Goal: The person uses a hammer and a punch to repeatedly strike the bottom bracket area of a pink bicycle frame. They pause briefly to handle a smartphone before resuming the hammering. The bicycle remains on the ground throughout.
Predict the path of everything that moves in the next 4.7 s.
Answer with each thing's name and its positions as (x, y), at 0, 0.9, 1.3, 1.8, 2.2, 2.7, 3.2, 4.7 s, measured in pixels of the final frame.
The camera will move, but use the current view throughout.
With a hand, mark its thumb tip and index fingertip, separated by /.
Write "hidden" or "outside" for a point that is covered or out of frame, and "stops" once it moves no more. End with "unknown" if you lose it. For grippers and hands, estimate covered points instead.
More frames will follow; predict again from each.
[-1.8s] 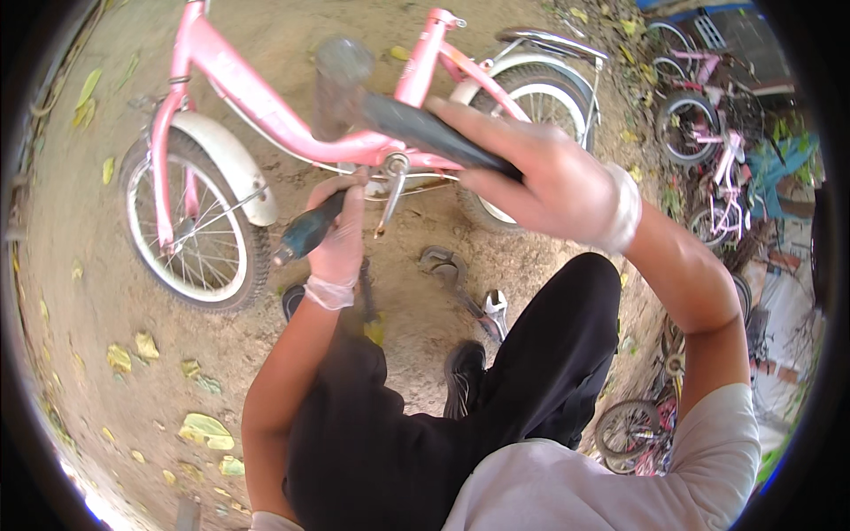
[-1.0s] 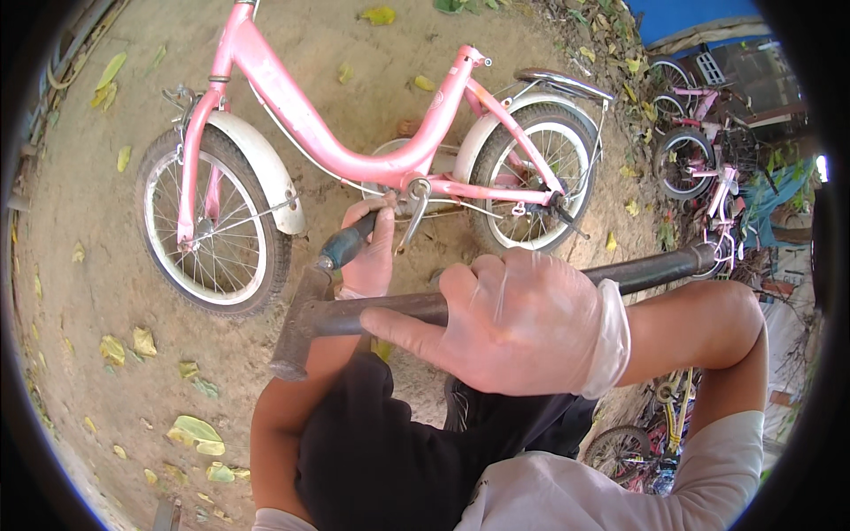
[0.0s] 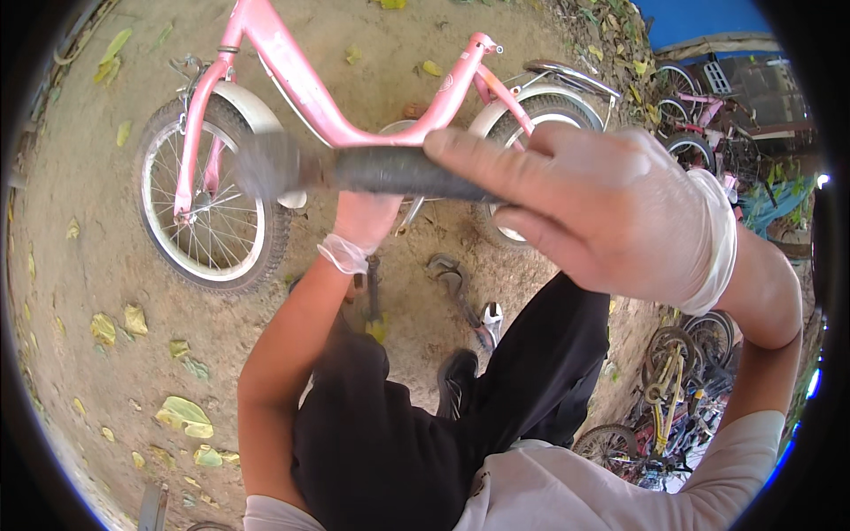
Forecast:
metal hammer with dark handle: (425, 173) (469, 109) (513, 90) (544, 75) (559, 82) (570, 89) (577, 90) (512, 294)
screwdriver-style punch with teal and black handle: (373, 189) (388, 141) (411, 124) (437, 114) (444, 115) (448, 113) (459, 111) (445, 290)
left hand: (411, 174)/(404, 148) (423, 149)/(421, 145) (434, 141)/(429, 139) (454, 140)/(444, 134) (455, 140)/(448, 136) (459, 139)/(451, 134) (465, 141)/(459, 136) unknown
right hand: (525, 216)/(452, 151) (540, 156)/(474, 78) (569, 135)/(517, 59) (594, 126)/(554, 53) (607, 134)/(574, 58) (610, 144)/(583, 74) (611, 146)/(594, 83) (458, 270)/(462, 258)

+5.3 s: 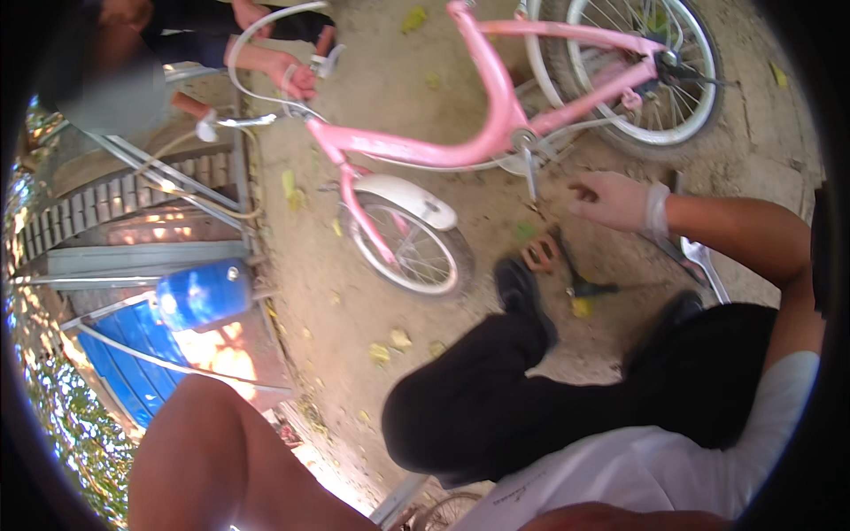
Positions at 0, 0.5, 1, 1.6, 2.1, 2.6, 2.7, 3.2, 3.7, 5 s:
pink child's bicycle without a saddle: (478, 150) (478, 150) (478, 150) (478, 150) (478, 150) (487, 146) (482, 145) (487, 144) (487, 147) (496, 145)
left hand: (67, 374)/(37, 319) (113, 413)/(76, 372) (236, 318)/(201, 285) (200, 239)/(190, 216) (320, 115)/(329, 116) (325, 111)/(331, 115) (322, 112)/(330, 116) (327, 113)/(332, 113) (326, 111)/(334, 113) (315, 92)/(316, 96)
right hand: (554, 248)/(545, 220) (646, 151)/outside (664, 178)/(657, 55) unknown

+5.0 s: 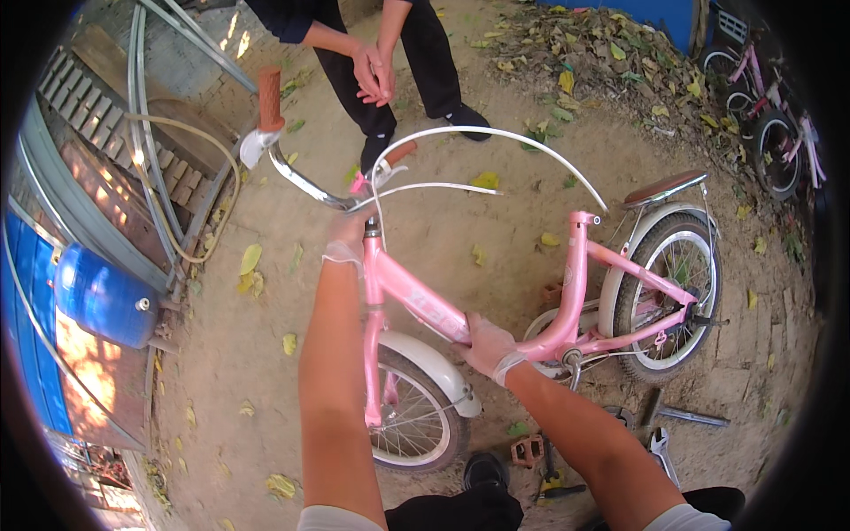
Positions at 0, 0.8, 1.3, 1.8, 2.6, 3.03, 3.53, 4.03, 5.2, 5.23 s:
black smartphone with dark screen: hidden hidden hidden hidden hidden hidden (730, 472) (725, 476) (481, 462) (480, 464)
left hand: (374, 200)/(370, 204) (370, 205)/(374, 207) (452, 339)/(445, 319) (610, 437)/(604, 411) (620, 442)/(614, 420) (617, 444)/(611, 422) (577, 462)/(580, 443) (578, 463)/(581, 442) (409, 460)/(494, 418) (406, 462)/(493, 420)
right hand: (451, 343)/(467, 322) (452, 342)/(469, 319) (679, 415)/(681, 412) (707, 489)/(708, 482) (720, 468)/(716, 467) (725, 458)/(732, 445) (740, 475)/(740, 459) (736, 476)/(735, 461) (550, 523)/(541, 512) (549, 526)/(543, 515)

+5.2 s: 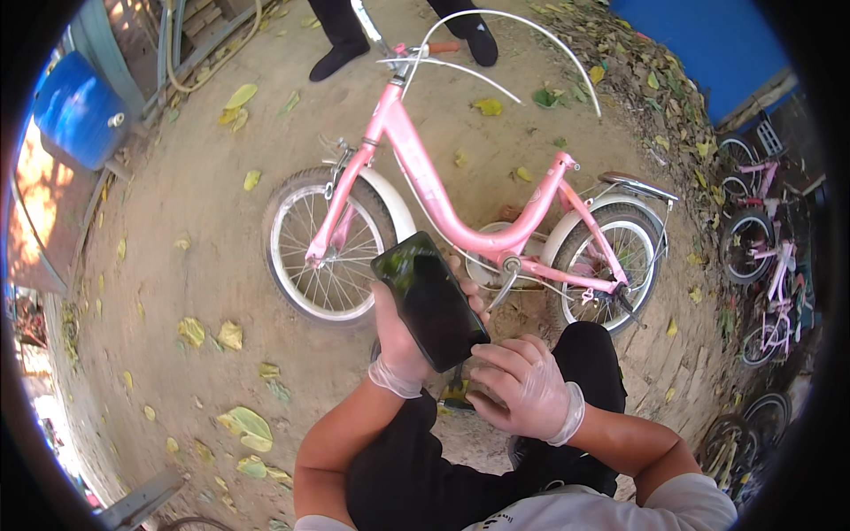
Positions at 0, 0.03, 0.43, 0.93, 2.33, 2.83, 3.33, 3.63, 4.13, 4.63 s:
black smartphone with dark screen: (430, 301) (429, 302) (440, 313) (493, 325) (425, 285) (421, 292) (412, 287) (412, 286) (453, 351) (485, 400)
black smartphone with call screen: hidden hidden hidden (668, 444) (471, 322) (469, 325) (460, 325) (460, 325) (462, 327) (455, 323)
left hand: (364, 279)/(455, 262) (361, 280)/(454, 262) (379, 285)/(466, 278) (443, 286)/(521, 302) (418, 290)/(498, 293) (421, 298)/(493, 297) (408, 296)/(485, 294) stops
right hand: (475, 396)/(476, 371) (474, 399)/(477, 375) (619, 419)/(625, 406) (688, 448)/(690, 445) (509, 366)/(511, 351) (505, 362)/(507, 349) (501, 364)/(503, 345) (494, 366)/(499, 346) (509, 333)/(479, 336) (515, 372)/(494, 384)

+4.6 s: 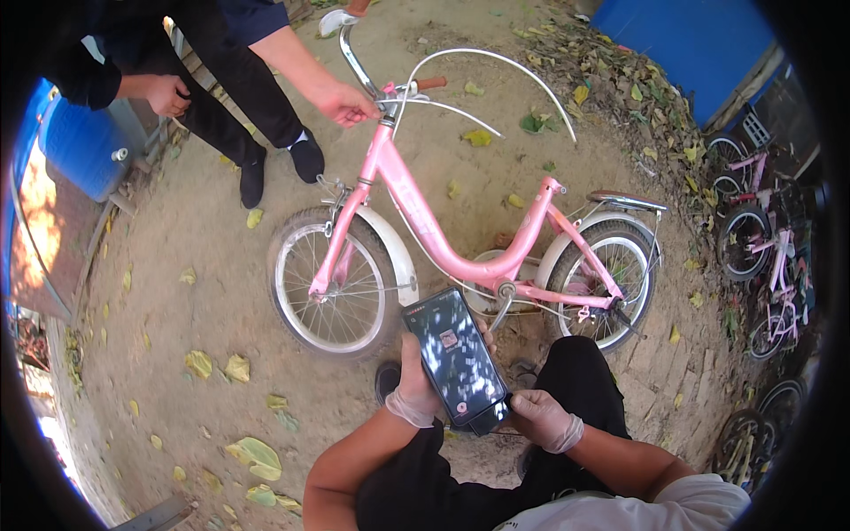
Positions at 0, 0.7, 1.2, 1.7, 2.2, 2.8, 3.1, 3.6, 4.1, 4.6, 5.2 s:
black smartphone with dark screen: (486, 419) (656, 467) (637, 463) (668, 439) (500, 384) (575, 401) (660, 459) (609, 470) hidden hidden hidden
black smartphone with call screen: (451, 348) (440, 342) (451, 355) (473, 366) (487, 356) hidden hidden hidden hidden hidden hidden
right hand: (513, 391)/(494, 404) (674, 463)/(668, 462) (644, 455)/(639, 451) (688, 437)/(686, 434) (516, 407)/(522, 386) (606, 426)/(598, 407) (672, 467)/(672, 458) (639, 470)/(634, 461) (625, 447)/(616, 438) (616, 470)/(612, 468) (595, 400)/(596, 398)

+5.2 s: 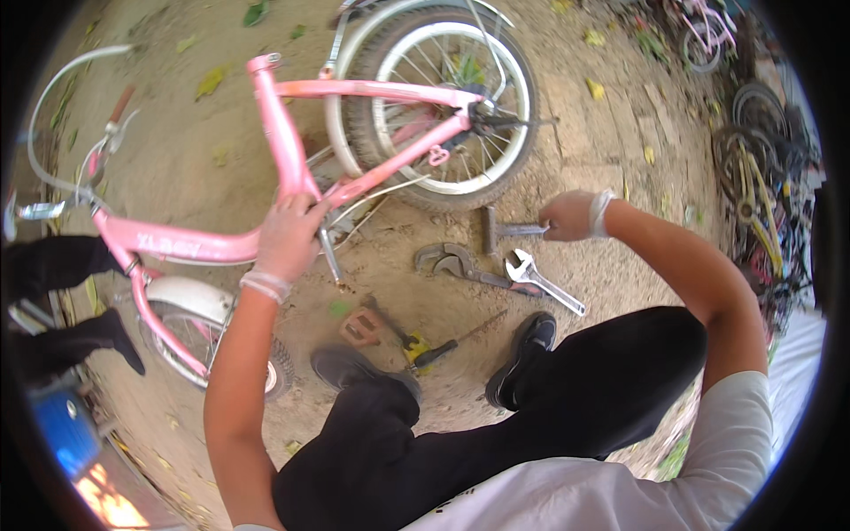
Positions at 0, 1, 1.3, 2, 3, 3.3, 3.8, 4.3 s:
screwdriver-style punch with teal and black handle: (453, 344) (428, 333) (424, 252) (386, 201) (290, 178) (265, 177) (263, 179) (269, 168)
left hand: (313, 230)/(326, 203) (305, 235)/(314, 209) (318, 232)/(317, 208) (321, 230)/(320, 205) (306, 193)/(303, 172) (277, 187)/(272, 154) (279, 189)/(281, 165) (287, 183)/(289, 161)
right hand: (547, 237)/(547, 228) (410, 351)/(418, 345) (439, 293)/(440, 264) (421, 219)/(406, 197) (321, 171)/(328, 140) (502, 247)/(514, 239) (540, 288)/(548, 270) (538, 240)/(542, 227)

